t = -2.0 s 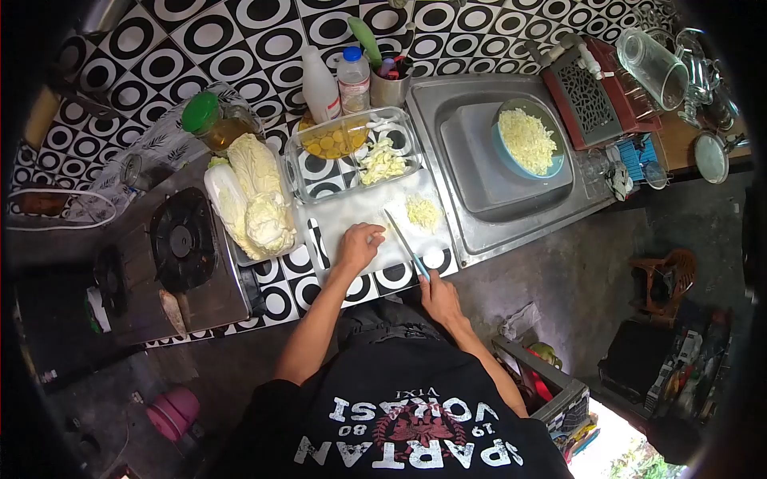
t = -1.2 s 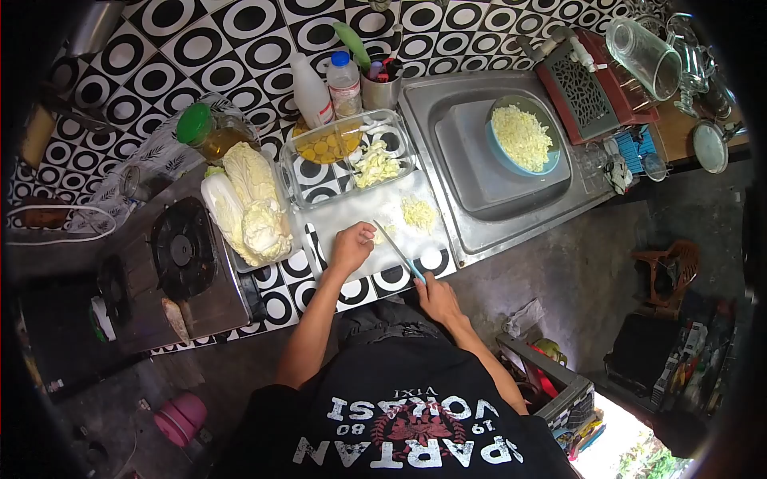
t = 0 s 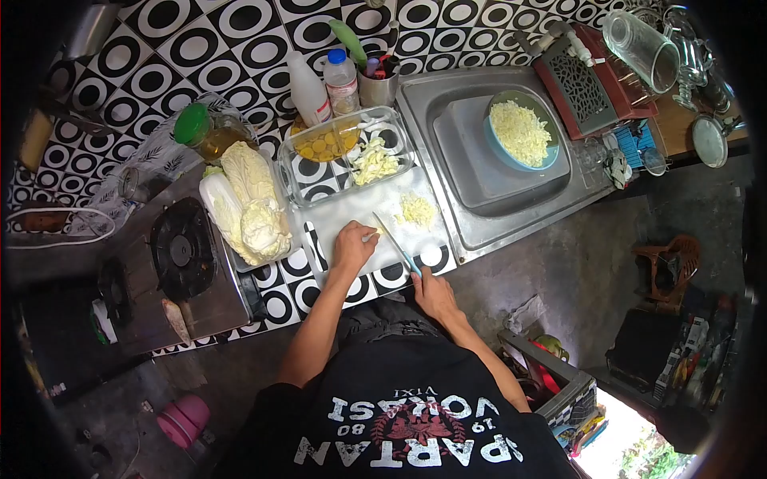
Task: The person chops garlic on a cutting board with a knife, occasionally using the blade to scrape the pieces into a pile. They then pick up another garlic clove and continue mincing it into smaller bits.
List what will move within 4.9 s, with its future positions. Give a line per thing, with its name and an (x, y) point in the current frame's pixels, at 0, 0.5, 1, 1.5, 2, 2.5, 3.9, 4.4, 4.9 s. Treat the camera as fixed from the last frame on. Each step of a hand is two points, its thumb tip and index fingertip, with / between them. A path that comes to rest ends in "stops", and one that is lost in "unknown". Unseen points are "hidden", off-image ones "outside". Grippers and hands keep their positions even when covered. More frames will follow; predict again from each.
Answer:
blue-handled kitchen knife: (398, 245) (388, 237) (401, 236) (390, 241) (386, 232) (386, 233) (382, 231) (380, 232) (385, 239)
right hand: (415, 275)/(423, 278) (406, 263)/(417, 265) (416, 267)/(426, 270) (407, 271)/(417, 273) (401, 257)/(410, 260) (401, 263)/(410, 267) (398, 260)/(409, 263) (396, 263)/(405, 266) (401, 269)/(411, 272)

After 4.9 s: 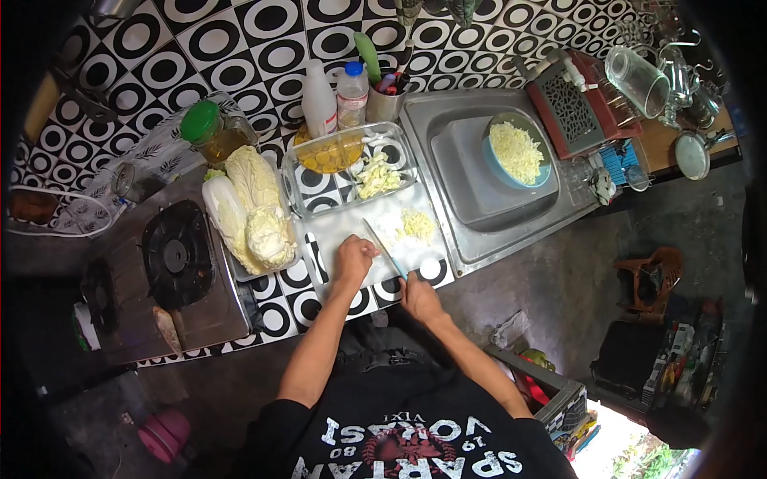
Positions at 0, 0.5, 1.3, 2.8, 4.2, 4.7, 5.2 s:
blue-handled kitchen knife: (387, 251) (382, 246) (377, 246) (375, 246) (442, 238) (449, 227) (435, 227)
left hand: (377, 250)/(372, 249) (373, 254)/(375, 252) (373, 256)/(375, 253) (368, 261)/(369, 254) (396, 250)/(379, 240) (415, 232)/(403, 225) (393, 227)/(391, 224)
right hand: (402, 281)/(412, 284) (395, 277)/(405, 280) (391, 277)/(399, 280) (389, 276)/(398, 279) (466, 261)/(466, 265) (473, 250)/(473, 256) (464, 248)/(465, 250)

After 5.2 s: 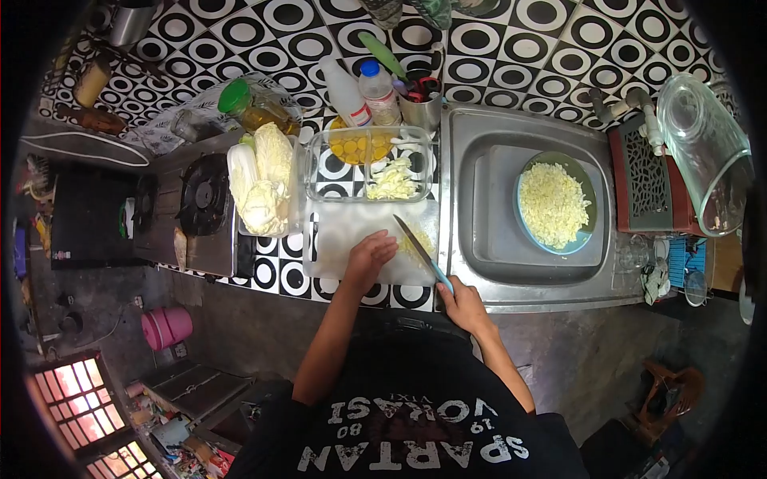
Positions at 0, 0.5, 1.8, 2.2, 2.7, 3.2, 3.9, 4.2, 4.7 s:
blue-handled kitchen knife: (423, 253) (416, 269) (380, 269) (411, 260) (419, 263) (415, 256) (414, 262) (417, 268) (407, 267)
garlic clove: hidden hidden hidden hidden hidden (368, 171) (347, 185) (346, 174) (330, 173)
left hand: (378, 237)/(386, 232) (369, 230)/(389, 235) (346, 226)/(349, 219) (368, 192)/(369, 183) (384, 190)/(385, 182) (369, 175)/(371, 161) (338, 187)/(345, 179) (337, 181)/(342, 176) (323, 180)/(323, 174)
right hand: (441, 286)/(446, 289) (433, 300)/(440, 304) (382, 299)/(391, 301) (405, 297)/(411, 302) (422, 300)/(423, 303) (422, 290)/(424, 292) (418, 298)/(421, 302) (420, 305)/(422, 309) (409, 307)/(413, 310)

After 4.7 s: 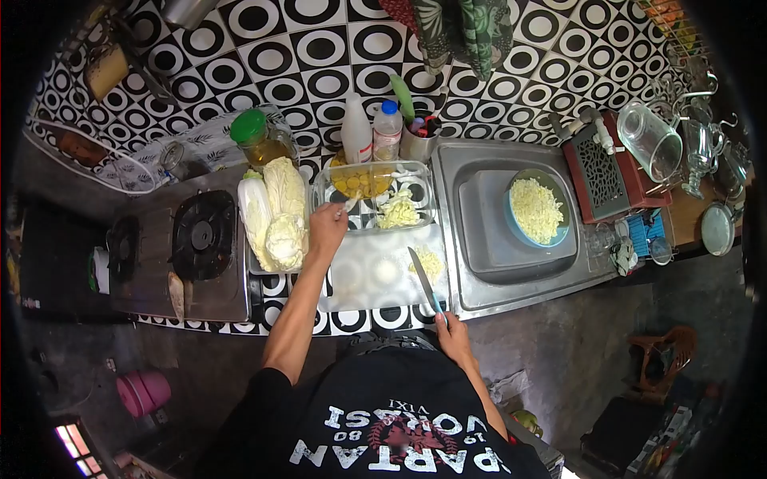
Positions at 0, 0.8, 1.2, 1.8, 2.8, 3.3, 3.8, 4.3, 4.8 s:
blue-handled kitchen knife: (427, 284) (421, 291) (409, 292) (408, 295) (408, 288) (404, 291) (404, 291) (395, 282) (401, 285)
garlic clove: (349, 205) (378, 274) (373, 273) (383, 272) (388, 283) (385, 283) (384, 284) stops
left hand: (342, 212)/(341, 206) (371, 280)/(369, 275) (372, 281)/(369, 271) (380, 277)/(377, 275) (382, 287)/(385, 286) (391, 284)/(384, 282) (390, 283)/(383, 283) (387, 285)/(383, 283) (384, 288)/(384, 284)
right hand: (438, 318)/(438, 322) (434, 322)/(435, 328) (425, 322)/(427, 327) (422, 324)/(426, 330) (421, 315)/(425, 321) (417, 318)/(422, 326) (415, 322)/(422, 326) (407, 311)/(416, 314) (408, 314)/(416, 319)

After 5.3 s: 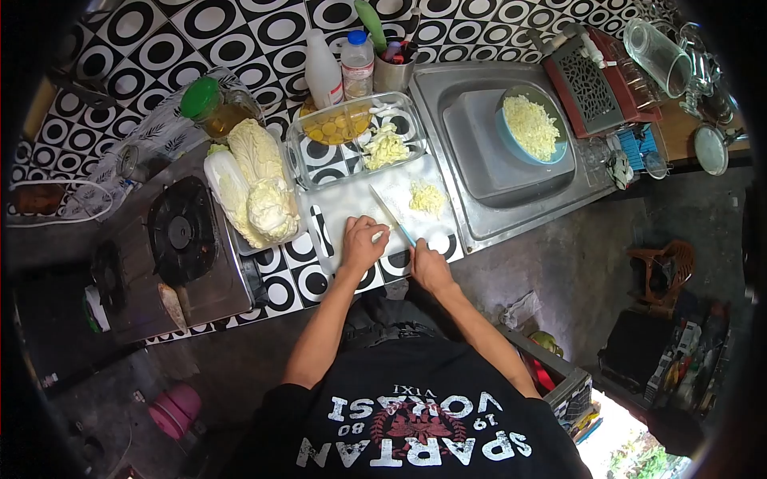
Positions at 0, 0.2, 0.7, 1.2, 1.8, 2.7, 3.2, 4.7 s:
right hand: (412, 249)/(421, 252) (416, 255)/(425, 258) (410, 250)/(420, 253) (411, 256)/(419, 260) (414, 264)/(422, 268) (401, 253)/(410, 257) (403, 264)/(412, 269) (404, 260)/(414, 265)

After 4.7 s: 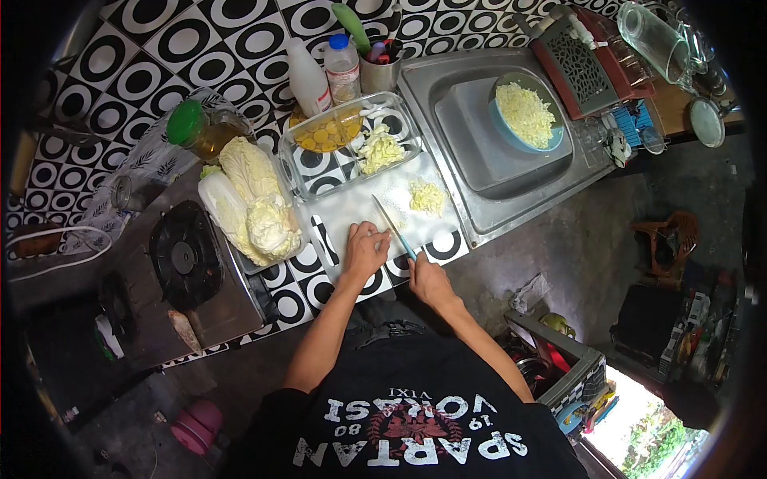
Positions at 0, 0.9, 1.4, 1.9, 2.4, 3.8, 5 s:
right hand: (410, 262)/(420, 265) (410, 271)/(418, 273) (408, 268)/(416, 272) (402, 257)/(412, 260) (400, 256)/(409, 260) (398, 263)/(407, 266) (394, 273)/(403, 276)

